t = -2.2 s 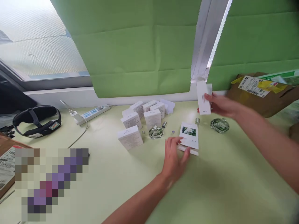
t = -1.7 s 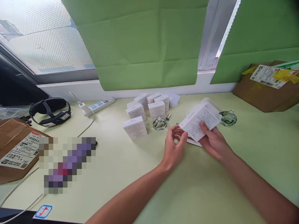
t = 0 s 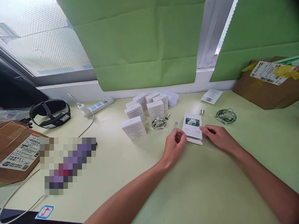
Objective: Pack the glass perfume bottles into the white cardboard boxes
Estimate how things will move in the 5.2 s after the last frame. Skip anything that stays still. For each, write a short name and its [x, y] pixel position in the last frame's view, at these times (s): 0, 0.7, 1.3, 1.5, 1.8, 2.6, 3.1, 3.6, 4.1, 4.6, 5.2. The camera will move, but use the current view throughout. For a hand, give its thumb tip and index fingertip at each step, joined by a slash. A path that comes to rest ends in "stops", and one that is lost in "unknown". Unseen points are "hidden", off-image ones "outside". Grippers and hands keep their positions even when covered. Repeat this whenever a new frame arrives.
white box with flower picture: [192, 127] [192, 124] [195, 118] [195, 118] [195, 118] [195, 118] [194, 120] [193, 121] [188, 120] stops
left hand: [185, 134]/[185, 137] [191, 137]/[181, 123] [192, 137]/[181, 121] [192, 137]/[181, 121] [190, 136]/[181, 121] [191, 136]/[182, 121] [191, 136]/[182, 119] [192, 138]/[188, 126] [187, 134]/[184, 126] stops
right hand: [200, 129]/[208, 137] [197, 121]/[192, 123] [201, 120]/[197, 119] [201, 121]/[199, 120] [201, 121]/[198, 120] [201, 121]/[198, 121] [200, 122]/[196, 122] [199, 123]/[195, 124] [203, 125]/[197, 113] [198, 134]/[193, 124] [197, 133]/[193, 125]

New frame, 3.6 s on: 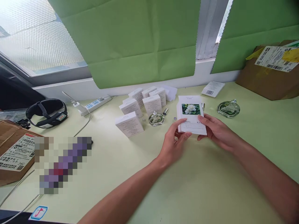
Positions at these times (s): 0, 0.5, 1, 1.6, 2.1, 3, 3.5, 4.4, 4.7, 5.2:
white box with flower picture: [192, 114] [185, 114] [186, 113] [186, 112] [186, 112] [186, 116] stops
left hand: [190, 132]/[186, 120] [185, 128]/[182, 120] [183, 128]/[181, 120] [183, 128]/[181, 121] [185, 129]/[182, 121] [184, 127]/[183, 121] [184, 127]/[183, 121] [181, 127]/[184, 125] [165, 123]/[162, 121] [157, 121]/[149, 111]
right hand: [198, 117]/[194, 118] [202, 118]/[196, 106] [197, 129]/[192, 118] [196, 127]/[191, 119] [194, 129]/[193, 119] [196, 125]/[191, 118] [196, 124]/[191, 118] unknown

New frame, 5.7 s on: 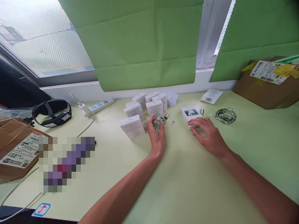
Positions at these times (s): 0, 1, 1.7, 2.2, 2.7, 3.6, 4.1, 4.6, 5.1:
white box with flower picture: [193, 116] [187, 108] [187, 108] [187, 108] [189, 128] [192, 152] [192, 144] [203, 161] [194, 146]
plain white inner box liner: [172, 100] [171, 98] [201, 118] [195, 132] [180, 123] [187, 126] [211, 107] [203, 111] [223, 111]
round glass perfume bottle: [158, 124] [165, 126] stops
left hand: [163, 123]/[155, 115] [168, 129]/[161, 117] [188, 138]/[177, 119] [190, 138]/[184, 128] [171, 130]/[166, 124] [175, 130]/[172, 119] [188, 138]/[183, 128] [199, 149]/[193, 144] [193, 141]/[191, 138]
right hand: [193, 129]/[189, 126] [177, 94]/[178, 92] [211, 97]/[211, 102] [202, 102]/[195, 112] unknown

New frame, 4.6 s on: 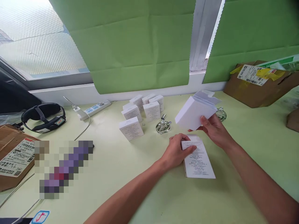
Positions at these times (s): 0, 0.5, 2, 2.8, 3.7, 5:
white box with flower picture: [198, 157] [189, 144] [191, 143] [192, 142] [191, 143] [192, 135]
plain white inner box liner: [196, 112] [213, 111] [207, 120] [201, 120] [197, 124] [194, 130]
left hand: [194, 147]/[189, 142] [189, 140]/[187, 136] [192, 143]/[182, 124] [194, 145]/[181, 123] [191, 141]/[181, 124] [188, 140]/[182, 124]
right hand: [201, 117]/[198, 110] [211, 121]/[210, 108] [206, 129]/[212, 117] [202, 127]/[204, 116] [199, 130]/[199, 120] [202, 129]/[195, 128]

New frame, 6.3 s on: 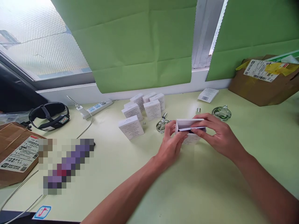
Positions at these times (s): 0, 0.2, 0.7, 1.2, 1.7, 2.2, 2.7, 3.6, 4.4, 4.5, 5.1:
white box with flower picture: [191, 133] [190, 132] [190, 132] [190, 131] [186, 128] stops
plain white inner box liner: [192, 129] [191, 129] [191, 128] [190, 126] [187, 124] [188, 124] [186, 120] [188, 120] [188, 120] [187, 121] [188, 124]
left hand: [184, 138]/[190, 135] [184, 138]/[190, 135] [184, 136]/[189, 134] [183, 136]/[188, 131] [180, 134]/[185, 128] [179, 133]/[184, 127] [177, 133]/[183, 126] [179, 133]/[185, 128] [178, 133]/[185, 127] [178, 133]/[184, 127] [179, 133]/[184, 130]
right hand: [194, 130]/[192, 130] [194, 126]/[190, 129] [189, 126]/[192, 132] [189, 125]/[190, 130] [182, 121]/[185, 128] [182, 121]/[191, 125] [188, 120]/[185, 120] [192, 125]/[185, 125] [194, 127]/[187, 124] [193, 125]/[185, 123] [190, 116]/[189, 120]

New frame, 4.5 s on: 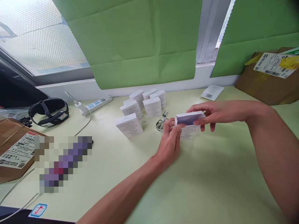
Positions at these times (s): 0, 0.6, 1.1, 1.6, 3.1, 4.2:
white box with flower picture: [189, 126] [190, 126] [189, 128] [202, 108] [188, 104] [188, 104]
plain white inner box liner: [190, 120] [190, 123] [189, 124] [202, 102] [189, 97] [189, 97]
left hand: [179, 133]/[186, 127] [180, 134]/[185, 130] [181, 135]/[187, 131] [161, 126]/[155, 117] [165, 129]/[165, 117] [164, 129]/[164, 118]
right hand: [196, 126]/[187, 122] [192, 115]/[191, 120] [191, 118]/[189, 123] [205, 95]/[205, 95] [207, 83]/[204, 78] [173, 122]/[169, 124]

